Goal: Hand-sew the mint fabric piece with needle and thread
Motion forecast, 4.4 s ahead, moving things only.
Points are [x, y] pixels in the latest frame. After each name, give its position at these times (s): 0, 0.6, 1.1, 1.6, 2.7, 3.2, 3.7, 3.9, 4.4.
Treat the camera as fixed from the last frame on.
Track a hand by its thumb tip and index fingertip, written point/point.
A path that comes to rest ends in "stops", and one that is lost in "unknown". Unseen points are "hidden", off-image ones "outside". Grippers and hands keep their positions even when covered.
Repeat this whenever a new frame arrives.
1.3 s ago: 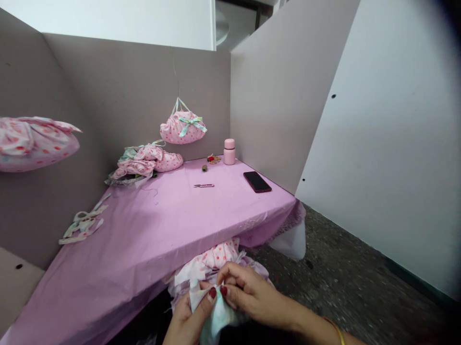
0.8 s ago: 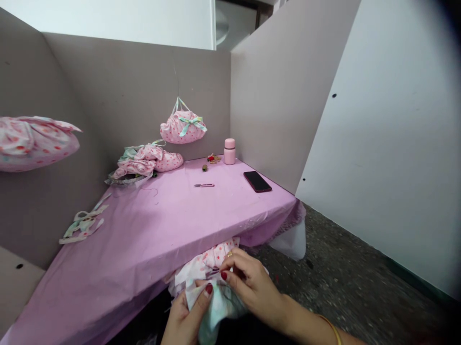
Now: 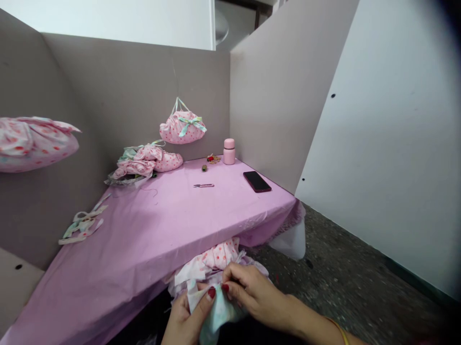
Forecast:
mint fabric piece: [219, 310] [220, 309] [221, 310] [221, 312] [218, 310] [221, 300] [220, 296] [221, 302] [217, 303]
sewing needle with thread: [220, 285] [221, 286] [221, 287] [221, 287] [227, 273] [300, 239] [244, 267] [229, 275] [224, 271]
left hand: [216, 289]/[218, 292] [216, 291]/[218, 295] [218, 289]/[220, 293] [219, 292]/[221, 295] [218, 287]/[218, 296] [209, 282]/[213, 281] stops
right hand: [225, 283]/[226, 293] [230, 288]/[218, 294] [232, 290]/[214, 296] [230, 289]/[217, 299] [230, 276]/[226, 286] [305, 234]/[304, 238] [313, 259]/[293, 256] [232, 275]/[230, 269] [229, 271]/[226, 282]

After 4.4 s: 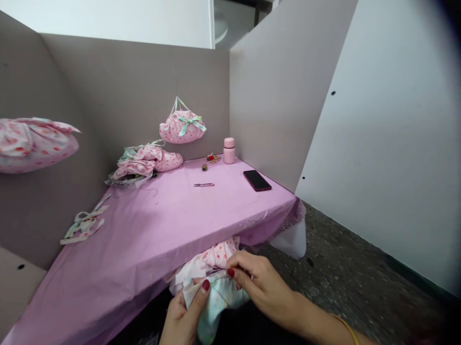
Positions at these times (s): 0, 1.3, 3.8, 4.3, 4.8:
mint fabric piece: [218, 302] [220, 306] [229, 287] [226, 299] [225, 303]
sewing needle with thread: [224, 270] [220, 284] [228, 259] hidden hidden
left hand: [210, 281]/[215, 278] [218, 289]/[219, 291] unknown
right hand: [229, 269]/[226, 281] [225, 287]/[217, 292] [230, 258]/[230, 266] [226, 272]/[217, 269] [220, 275]/[216, 279]

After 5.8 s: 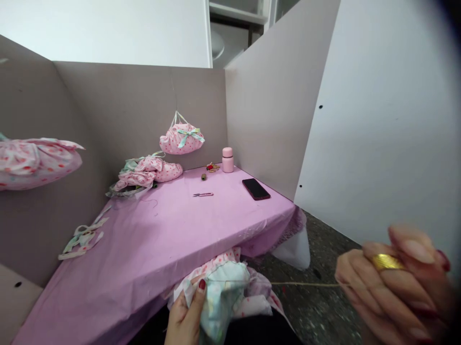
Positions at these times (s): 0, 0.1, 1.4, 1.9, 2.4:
mint fabric piece: [220, 295] [220, 295] [216, 298] [226, 319] [223, 323]
sewing needle with thread: [393, 247] [383, 252] hidden hidden hidden
left hand: [209, 280]/[213, 275] [209, 281]/[213, 275] [194, 282]/[195, 288] [220, 309]/[197, 327] [213, 303]/[221, 300]
right hand: [401, 251]/[376, 258] [398, 254]/[355, 257] [236, 281]/[246, 291] [229, 293]/[236, 301] [228, 290]/[229, 290]

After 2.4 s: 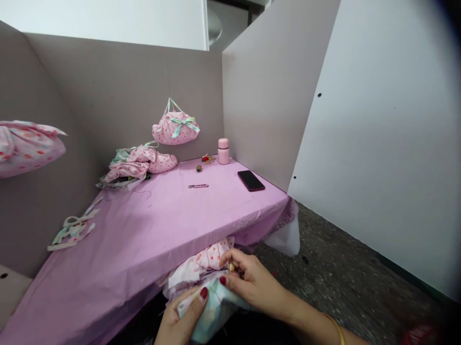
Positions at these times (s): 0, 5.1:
left hand: [206, 289]/[214, 285] [212, 288]/[213, 297]
right hand: [221, 276]/[222, 276] [215, 282]/[209, 279]

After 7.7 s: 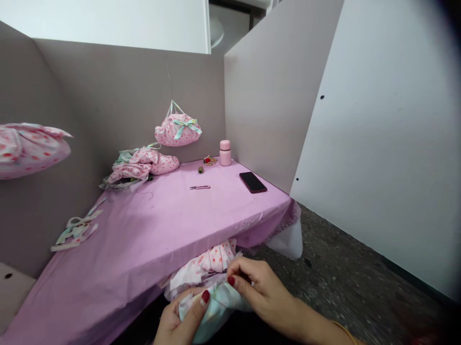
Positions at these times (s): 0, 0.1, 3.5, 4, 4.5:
mint fabric piece: [216, 308] [216, 310] [222, 321] stops
sewing needle with thread: [225, 277] [221, 286] [223, 300] stops
right hand: [227, 278]/[228, 289] [227, 282]/[225, 296] [225, 304]/[226, 311] stops

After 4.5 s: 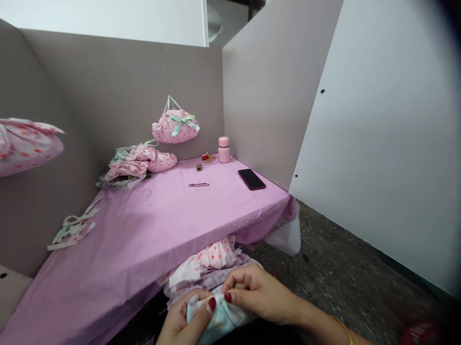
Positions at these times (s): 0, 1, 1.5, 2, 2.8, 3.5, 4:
mint fabric piece: [220, 318] [208, 321] [219, 303] [218, 301] [210, 311] [213, 310] [216, 316]
sewing needle with thread: [221, 296] [209, 301] [256, 244] [376, 217] [215, 289] [217, 290] [217, 293]
right hand: [222, 298]/[224, 305] [214, 301]/[205, 297] [257, 243]/[256, 254] [380, 220]/[388, 223] [224, 293]/[207, 300] [226, 295]/[209, 292] [224, 297]/[212, 303]

